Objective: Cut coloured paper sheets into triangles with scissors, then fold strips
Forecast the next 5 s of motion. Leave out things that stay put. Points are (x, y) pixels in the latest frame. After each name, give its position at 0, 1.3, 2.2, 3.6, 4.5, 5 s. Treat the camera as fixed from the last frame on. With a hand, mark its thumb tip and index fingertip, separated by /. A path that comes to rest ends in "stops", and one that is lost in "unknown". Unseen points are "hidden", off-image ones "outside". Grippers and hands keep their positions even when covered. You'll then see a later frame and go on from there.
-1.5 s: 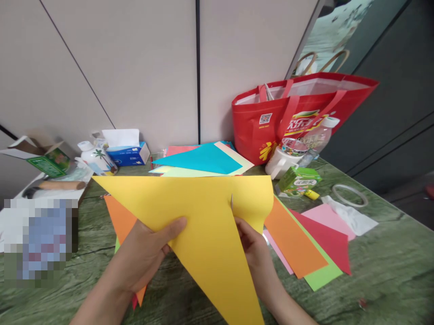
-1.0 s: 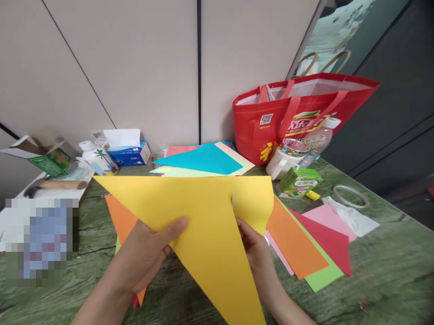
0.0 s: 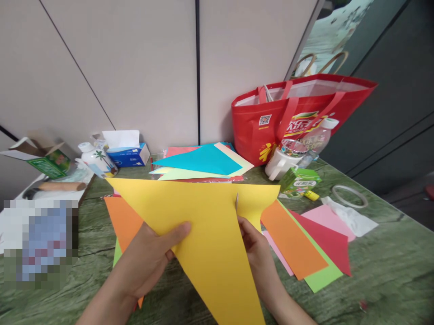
yellow folded paper sheet: (205, 227) (202, 230) (204, 229) (206, 231) (142, 237) (128, 235)
yellow paper strip: hidden hidden hidden hidden (233, 222) (260, 230)
black-handled scissors: (237, 211) (236, 210) (238, 209) (242, 209) (270, 226) (280, 214)
left hand: (193, 222)/(184, 196) (192, 223)/(192, 207) (191, 223)/(189, 202) (194, 226)/(191, 204) (135, 226)/(132, 213) (153, 200)/(164, 194)
right hand: (217, 240)/(223, 224) (219, 236)/(222, 224) (221, 238)/(225, 226) (221, 237)/(228, 225) (255, 228)/(261, 213) (271, 226)/(268, 214)

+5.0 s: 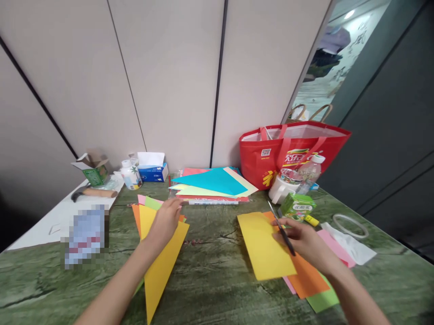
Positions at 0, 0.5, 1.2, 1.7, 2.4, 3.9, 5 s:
yellow paper strip: (265, 245) (296, 258) stops
blue folded paper sheet: (216, 181) (214, 178) (239, 239) (235, 211) (187, 176) (193, 182) hidden
black-handled scissors: (281, 227) (313, 237) (272, 238) (271, 214) (217, 244) (221, 246) (221, 247)
left hand: (177, 207)/(185, 204) (223, 198)/(222, 191) (211, 219)/(210, 215) (216, 208)/(216, 198) (203, 197)/(193, 186) (210, 207)/(197, 191) unknown
right hand: (273, 237)/(271, 228) (308, 243)/(307, 236) (259, 243)/(262, 234) (248, 237)/(253, 229) (210, 257)/(206, 239) (214, 259)/(211, 246) (212, 256)/(211, 251)

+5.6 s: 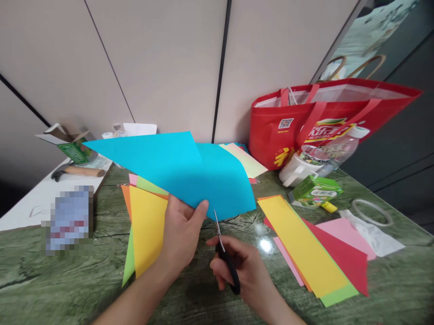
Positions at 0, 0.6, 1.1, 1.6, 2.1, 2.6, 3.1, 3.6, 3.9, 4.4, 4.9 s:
blue folded paper sheet: (186, 172) (195, 177) (195, 178) (195, 178) (185, 169) (194, 179) (188, 178) (186, 176) (186, 177) (186, 177) (190, 175)
left hand: (209, 198)/(195, 183) (213, 204)/(201, 188) (214, 204)/(201, 191) (214, 202)/(200, 187) (211, 198)/(198, 188) (215, 203)/(203, 191) stops
right hand: (208, 260)/(209, 247) (211, 262)/(211, 244) (211, 259)/(212, 247) (212, 258)/(211, 249) (211, 264)/(214, 242) (213, 265)/(220, 247) (212, 264)/(225, 254) (212, 261)/(224, 251) (211, 262)/(218, 245) (211, 258)/(218, 248) (214, 278)/(230, 250)

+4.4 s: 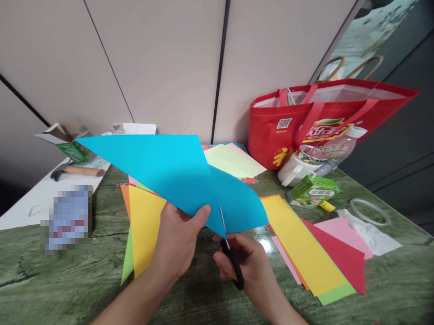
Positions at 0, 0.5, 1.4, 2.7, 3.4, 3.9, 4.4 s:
blue folded paper sheet: (184, 176) (188, 175) (180, 167) (186, 175) (182, 178) (185, 180) (192, 183)
left hand: (213, 203)/(201, 193) (211, 202)/(203, 192) (210, 205)/(199, 182) (213, 209)/(209, 205) (207, 205)/(198, 198) (212, 207)/(205, 218) (219, 213)/(212, 217)
right hand: (209, 256)/(216, 247) (211, 276)/(228, 249) (220, 259)/(223, 238) (214, 256)/(218, 245) (216, 259)/(220, 250) (213, 259)/(224, 254) (212, 266)/(224, 242)

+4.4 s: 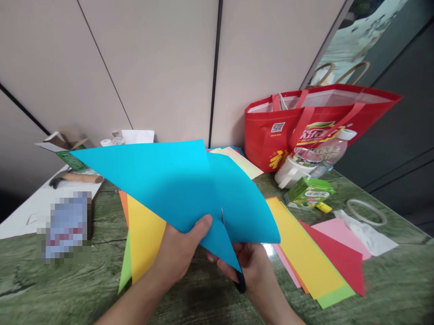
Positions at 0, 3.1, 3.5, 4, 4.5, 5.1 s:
blue folded paper sheet: (188, 188) (196, 191) (196, 191) (204, 194) (206, 195) (207, 196)
black-handled scissors: (231, 244) hidden (228, 227) (232, 222) stops
left hand: (215, 217)/(208, 222) (218, 221)/(215, 234) (216, 220)/(214, 225) (224, 225)/(221, 234) (224, 226)/(222, 232) (224, 226)/(215, 241)

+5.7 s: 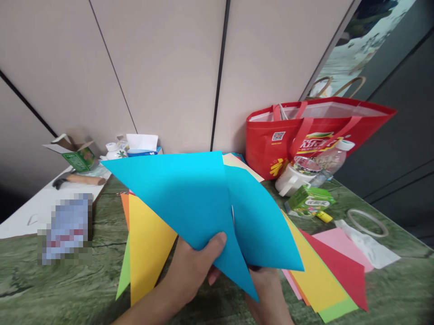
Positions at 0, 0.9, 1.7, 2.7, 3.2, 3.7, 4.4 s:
blue folded paper sheet: (210, 201) (212, 201) (203, 193) (187, 188) (194, 186) (210, 194) (212, 200)
black-handled scissors: (235, 227) (235, 235) (234, 243) (242, 241) (234, 250) (248, 248) (259, 246)
left hand: (226, 231)/(214, 252) (230, 229)/(218, 246) (220, 227)/(213, 241) (190, 195)/(184, 182) (192, 195)/(184, 180) (206, 207)/(208, 192) (211, 217)/(213, 215)
right hand: (221, 254)/(227, 235) (224, 250)/(231, 230) (222, 261)/(220, 237) (223, 251)/(236, 231) (212, 262)/(224, 244) (225, 255)/(235, 236) (230, 246)/(243, 232)

